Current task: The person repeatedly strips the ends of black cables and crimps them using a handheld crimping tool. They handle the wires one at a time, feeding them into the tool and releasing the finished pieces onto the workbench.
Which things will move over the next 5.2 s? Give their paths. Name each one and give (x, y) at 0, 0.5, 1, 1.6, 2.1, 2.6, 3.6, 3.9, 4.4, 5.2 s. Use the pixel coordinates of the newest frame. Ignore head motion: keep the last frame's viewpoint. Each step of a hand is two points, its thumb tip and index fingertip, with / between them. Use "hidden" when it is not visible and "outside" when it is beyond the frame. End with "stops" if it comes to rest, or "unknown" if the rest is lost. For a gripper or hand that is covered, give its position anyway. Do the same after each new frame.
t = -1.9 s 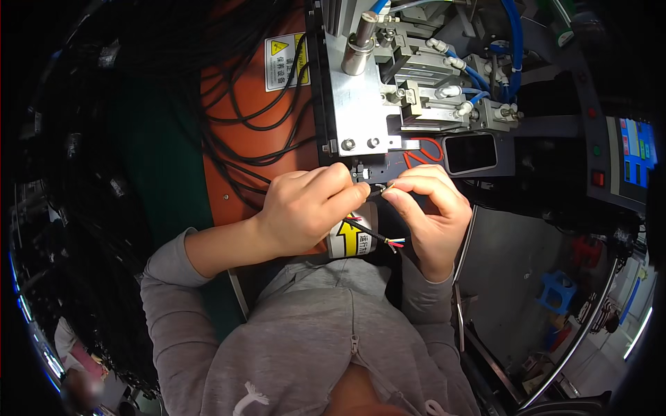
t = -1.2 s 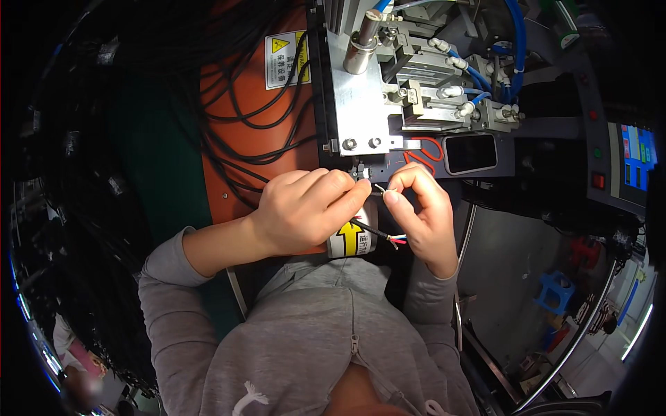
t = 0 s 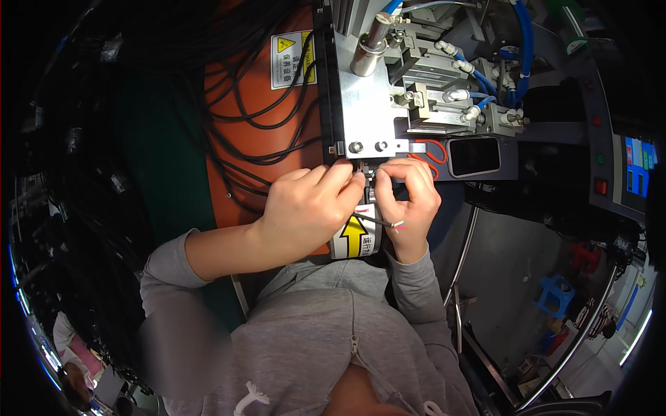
black cable with coloured wire ends: (375, 220) (394, 208) (372, 194) (379, 190) (371, 176) (366, 174) hidden hidden hidden hidden
black cable with coloured wire ends: hidden hidden hidden hidden hidden hidden (374, 195) (371, 190) (379, 189) (370, 174)
left hand: (344, 190)/(356, 177) (365, 203)/(374, 174) (360, 206)/(353, 198) (350, 200)/(364, 193) (349, 197)/(361, 179) (346, 188)/(356, 175) (360, 204)/(358, 191) (361, 199)/(359, 191) (349, 203)/(369, 189) (356, 193)/(371, 177)
right hand: (381, 171)/(385, 169) (400, 215)/(416, 206) (367, 197)/(380, 191) (385, 195)/(392, 192) (382, 175)/(386, 180) (377, 166)/(381, 171) (367, 196)/(380, 184) (372, 186)/(387, 186) (386, 192)/(392, 191) (380, 174)/(380, 179)

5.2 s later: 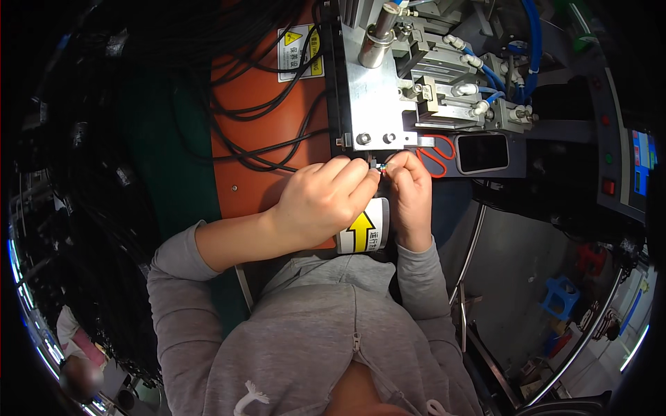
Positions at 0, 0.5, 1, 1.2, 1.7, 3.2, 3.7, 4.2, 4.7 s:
bundle of black cables with metal plugs: (231, 19) (231, 19) outside outside (229, 20) (202, 25) outside outside outside
bundle of black cables with coloured wire ends: hidden hidden hidden hidden hidden hidden hidden (632, 244) (617, 225)
left hand: (362, 187)/(378, 172) (326, 175)/(319, 176) outside outside outside unknown
right hand: (387, 169)/(387, 174) (419, 164)/(417, 170) (334, 236)/(341, 239) (340, 232)/(347, 232) (344, 225)/(352, 225) (355, 227)/(359, 231) (353, 223)/(353, 223) (554, 222)/(558, 224) (598, 201)/(604, 225)

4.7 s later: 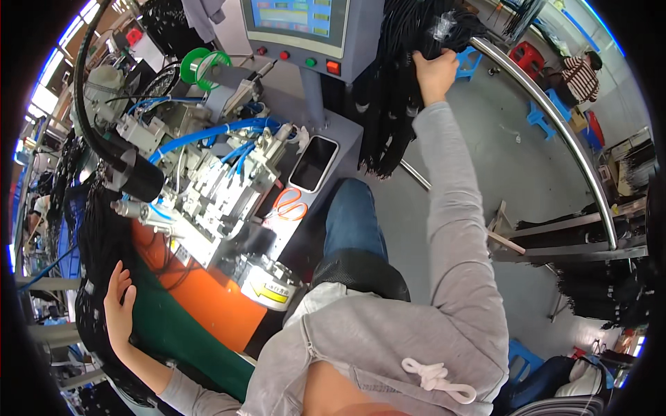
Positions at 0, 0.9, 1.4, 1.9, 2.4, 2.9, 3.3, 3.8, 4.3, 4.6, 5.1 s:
bundle of black cables with coloured wire ends: (437, 36) outside hidden (67, 368) (106, 370) (115, 331) (141, 336) (155, 330) (164, 333) (159, 323) (153, 334)
left hand: (130, 288)/(119, 262) (291, 188)/(210, 114) unknown

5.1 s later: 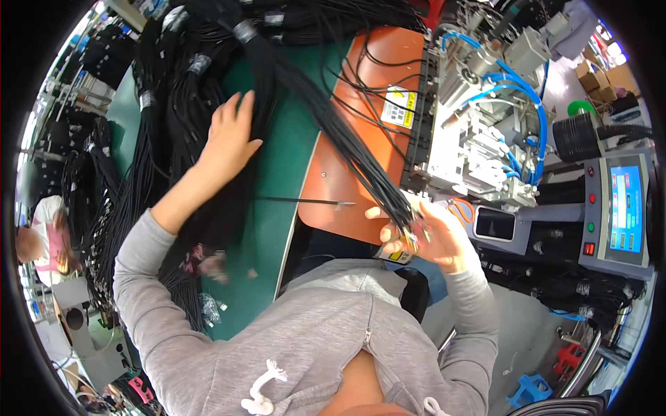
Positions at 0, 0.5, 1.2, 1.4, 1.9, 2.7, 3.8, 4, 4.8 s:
bundle of black cables with coloured wire ends: (317, 109) (347, 131) (353, 138) (355, 140) (346, 139) (335, 146) (347, 133) (350, 141) (340, 140)
left hand: (264, 137)/(268, 97) (403, 202)/(428, 192) (411, 220)/(427, 201) (419, 216)/(425, 199) (412, 214)/(418, 204) (406, 212)/(423, 204) (414, 214)/(434, 202) (413, 219)/(425, 204) (407, 210)/(414, 203)
right hand: (419, 195)/(381, 191) (450, 229)/(449, 214) (432, 217)/(446, 210) (430, 209)/(448, 202) (428, 207)/(439, 207) (432, 208)/(434, 210) (420, 222)/(433, 213) (424, 216)/(447, 212) (423, 206)/(435, 205)

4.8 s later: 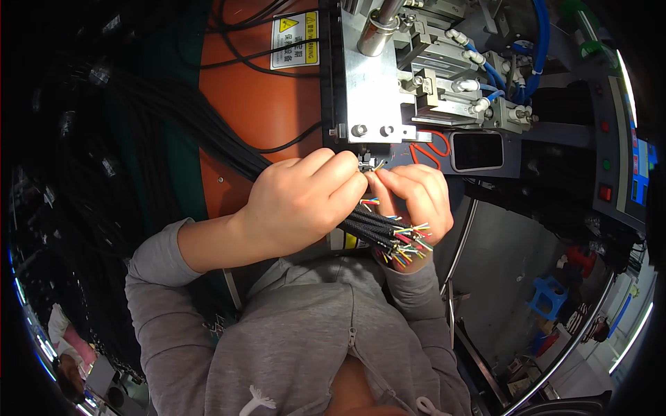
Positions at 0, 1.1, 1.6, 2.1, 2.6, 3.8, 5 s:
left hand: (345, 187)/(351, 176) (355, 186)/(372, 169) (351, 179)/(367, 164) (332, 181)/(347, 161) (360, 193)/(365, 174) (348, 186)/(370, 165) (356, 201)/(378, 170)
right hand: (368, 173)/(384, 171) (385, 164)/(389, 166) (383, 160)/(385, 167) (362, 199)/(362, 182) (371, 188)/(395, 175) (382, 165)/(388, 169) (396, 190)/(404, 177)

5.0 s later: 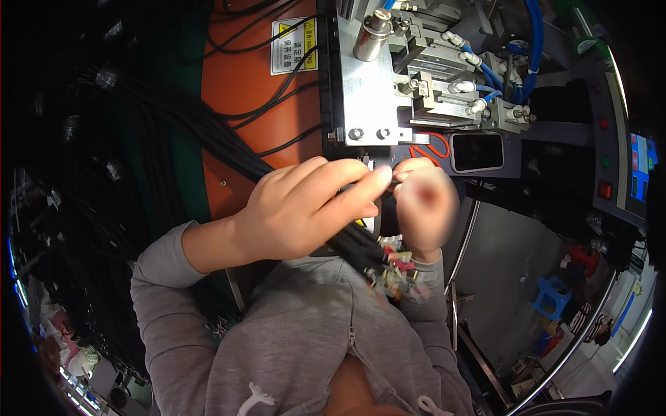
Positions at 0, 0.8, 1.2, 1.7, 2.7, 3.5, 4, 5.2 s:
bundle of black cables with coloured wire ends: (213, 135) (212, 140) (210, 144) (208, 141) (210, 145) (194, 108) (177, 109) (216, 146)
left hand: (355, 203)/(374, 173) (355, 189)/(354, 179) (347, 192)/(350, 179) (345, 190)/(347, 180) (348, 188)/(366, 168) (372, 174)/(358, 173) (380, 170)/(379, 161) (350, 196)/(368, 176)
right hand: (393, 191)/(401, 178) (371, 178)/(378, 169) (373, 181)/(388, 178) (368, 170)/(384, 175) (383, 165)/(385, 169) (397, 194)/(398, 180) (414, 148)/(416, 137) (387, 172)/(393, 169)

